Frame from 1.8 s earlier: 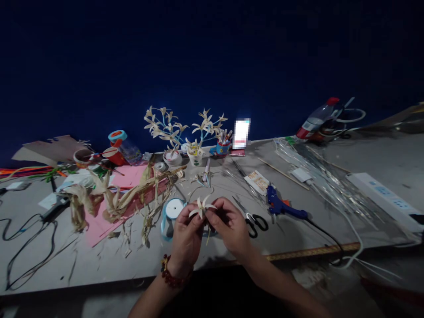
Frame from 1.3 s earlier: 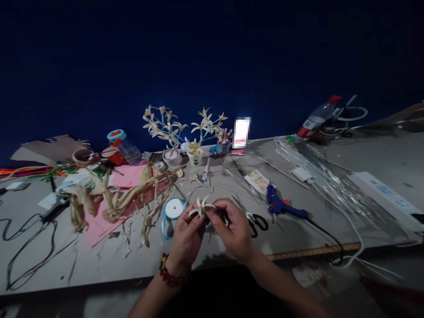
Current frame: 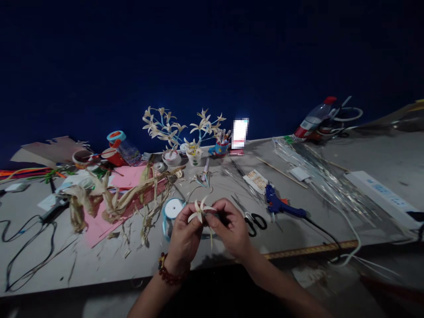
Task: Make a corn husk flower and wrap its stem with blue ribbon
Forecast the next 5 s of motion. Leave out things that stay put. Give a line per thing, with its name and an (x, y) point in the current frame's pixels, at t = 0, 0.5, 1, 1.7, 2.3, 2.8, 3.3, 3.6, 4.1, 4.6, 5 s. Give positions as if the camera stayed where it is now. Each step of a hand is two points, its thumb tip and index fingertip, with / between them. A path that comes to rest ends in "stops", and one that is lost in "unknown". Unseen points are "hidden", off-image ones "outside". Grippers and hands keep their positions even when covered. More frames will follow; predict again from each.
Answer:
light blue satin ribbon: (164, 227) (164, 227) (164, 228) (165, 230) (166, 229) (210, 235) (210, 233) (208, 224) (207, 229) (207, 229) (206, 218)
right hand: (206, 215)/(211, 217) (204, 217)/(208, 217) (205, 215)/(210, 215) (209, 219)/(216, 217) (205, 217)/(209, 214) (205, 217)/(206, 220) (203, 220)/(209, 225) (204, 222)/(212, 217) (205, 217)/(210, 222) (207, 213)/(209, 216) (202, 220)/(206, 215)

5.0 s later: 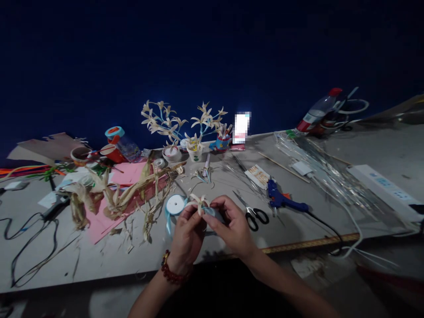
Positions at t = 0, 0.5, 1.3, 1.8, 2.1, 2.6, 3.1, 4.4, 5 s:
cream corn husk flower: (200, 204) (201, 207) (203, 208) (198, 212) (199, 217) (200, 216) (203, 207) (200, 199) (202, 198)
light blue satin ribbon: (209, 214) (213, 215) (211, 225) (214, 227) (213, 233) (215, 243) (214, 233) (211, 230) (209, 234)
left hand: (203, 209)/(199, 207) (203, 213)/(200, 208) (206, 214)/(205, 213) (204, 219)/(205, 213) (207, 224)/(206, 220) (206, 224)/(206, 221) (210, 213)/(212, 210) (204, 203)/(205, 207) (204, 203)/(207, 207)
right hand: (205, 215)/(209, 210) (206, 216)/(207, 215) (210, 219)/(207, 218) (217, 211)/(215, 225) (208, 225)/(207, 228) (210, 229)/(209, 231) (213, 216)/(218, 224) (214, 208)/(214, 215) (213, 207)/(213, 217)

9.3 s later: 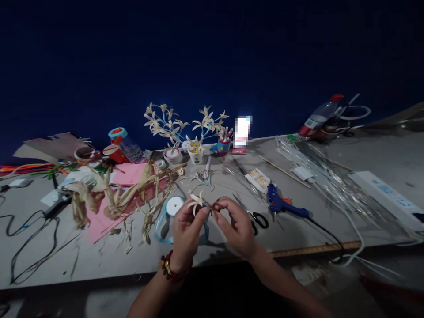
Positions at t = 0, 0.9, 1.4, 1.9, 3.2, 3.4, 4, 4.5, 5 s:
light blue satin ribbon: (205, 232) (208, 229) (206, 231) (202, 231) (206, 227) (206, 228) (206, 228) (208, 229) (209, 222)
left hand: (207, 207)/(209, 209) (211, 206)/(205, 207) (207, 206)/(206, 209) (208, 206)/(206, 212) (207, 204)/(206, 211) (205, 203)/(205, 208) (207, 203)/(208, 204) (207, 200)/(202, 201) (209, 199)/(206, 202)
right hand: (216, 210)/(215, 215) (217, 212)/(217, 220) (214, 211)/(211, 216) (213, 207)/(213, 213) (212, 208)/(212, 216) (215, 206)/(214, 211) (213, 207)/(215, 210) (212, 204)/(211, 209) (214, 202)/(213, 204)

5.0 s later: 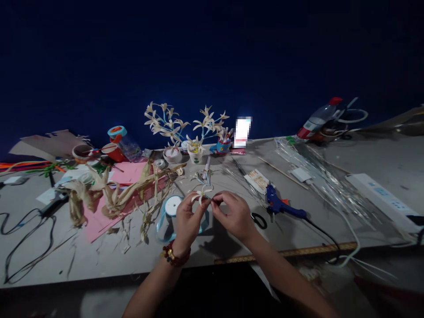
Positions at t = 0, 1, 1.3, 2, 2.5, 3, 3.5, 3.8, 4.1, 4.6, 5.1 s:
light blue satin ribbon: (209, 223) (203, 228) (200, 230) (208, 227) (211, 227) (207, 226) stops
right hand: (214, 203)/(213, 205) (213, 201)/(213, 211) (213, 208)/(214, 213) (213, 206)/(218, 210) (216, 208)/(215, 215) (218, 205)/(213, 210) (216, 209)/(215, 213) (213, 207)/(212, 213) (213, 208)/(211, 213) (212, 211)/(215, 214) (216, 211)/(216, 217)

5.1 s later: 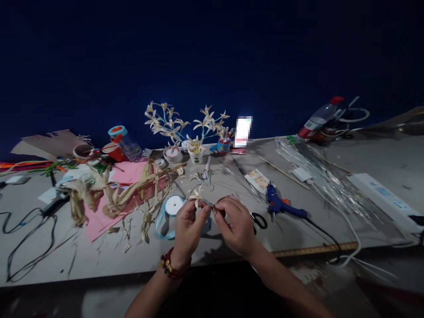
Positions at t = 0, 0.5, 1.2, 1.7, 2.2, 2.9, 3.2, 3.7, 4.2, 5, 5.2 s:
cream corn husk flower: (198, 200) (196, 200) (199, 203) (198, 204) (196, 201) (197, 206) (197, 208) (198, 207) (205, 217) (204, 214) (200, 212)
light blue satin ribbon: (207, 226) (208, 228) (208, 232) (211, 230) (210, 229) (216, 231) (217, 231) (217, 231) (231, 231) (230, 231) (227, 232)
left hand: (209, 206)/(208, 210) (207, 206)/(206, 211) (209, 209)/(209, 212) (208, 210)/(207, 207) (207, 203)/(202, 208) (210, 209)/(206, 216) (210, 209)/(209, 214) (210, 211)/(210, 216) (215, 216)/(220, 219) (211, 214)/(213, 216) (213, 213)/(210, 213)
right hand: (216, 211)/(216, 217) (216, 212)/(214, 216) (211, 214)/(215, 214) (213, 210)/(214, 219) (220, 217)/(209, 216) (225, 224)/(216, 224) (221, 223)/(215, 221) (223, 222)/(214, 222) (220, 216)/(224, 217) stops

